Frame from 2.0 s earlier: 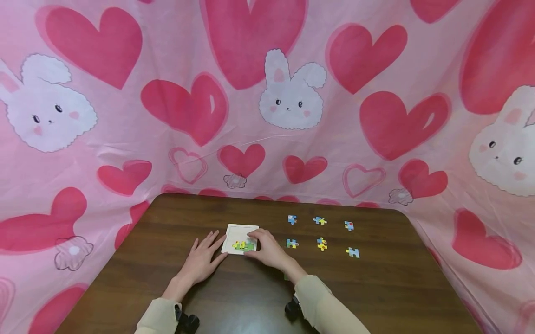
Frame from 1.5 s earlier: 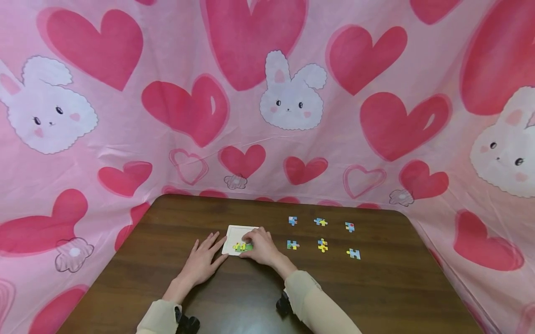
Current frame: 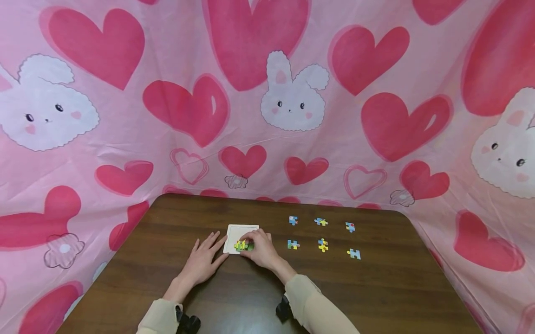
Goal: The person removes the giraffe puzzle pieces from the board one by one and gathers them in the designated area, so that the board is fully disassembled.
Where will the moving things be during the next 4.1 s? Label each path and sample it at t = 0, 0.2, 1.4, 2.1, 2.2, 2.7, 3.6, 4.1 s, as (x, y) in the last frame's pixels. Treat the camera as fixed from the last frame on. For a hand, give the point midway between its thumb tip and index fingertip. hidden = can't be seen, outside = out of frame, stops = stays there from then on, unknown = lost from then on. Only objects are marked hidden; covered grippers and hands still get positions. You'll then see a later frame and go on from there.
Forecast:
yellow and green puzzle piece: (242, 245) (243, 242) (288, 234) (320, 255) (324, 259) (323, 276) (327, 281) (327, 281)
right hand: (237, 251) (239, 247) (288, 239) (321, 260) (325, 264) (322, 280) (324, 284) (322, 275)

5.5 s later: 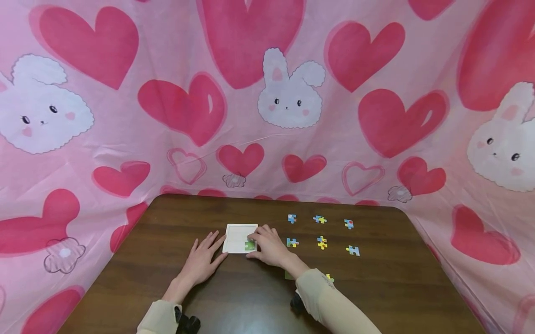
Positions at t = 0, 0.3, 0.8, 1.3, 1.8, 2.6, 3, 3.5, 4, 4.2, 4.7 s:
green and blue corner puzzle piece: (250, 245) (250, 246) (249, 245) (248, 247) (248, 248) (248, 242) (252, 241) (269, 240) (298, 246) (315, 254) (356, 275)
right hand: (246, 251) (247, 250) (246, 250) (246, 253) (245, 252) (245, 247) (249, 243) (267, 243) (297, 249) (314, 256) (356, 278)

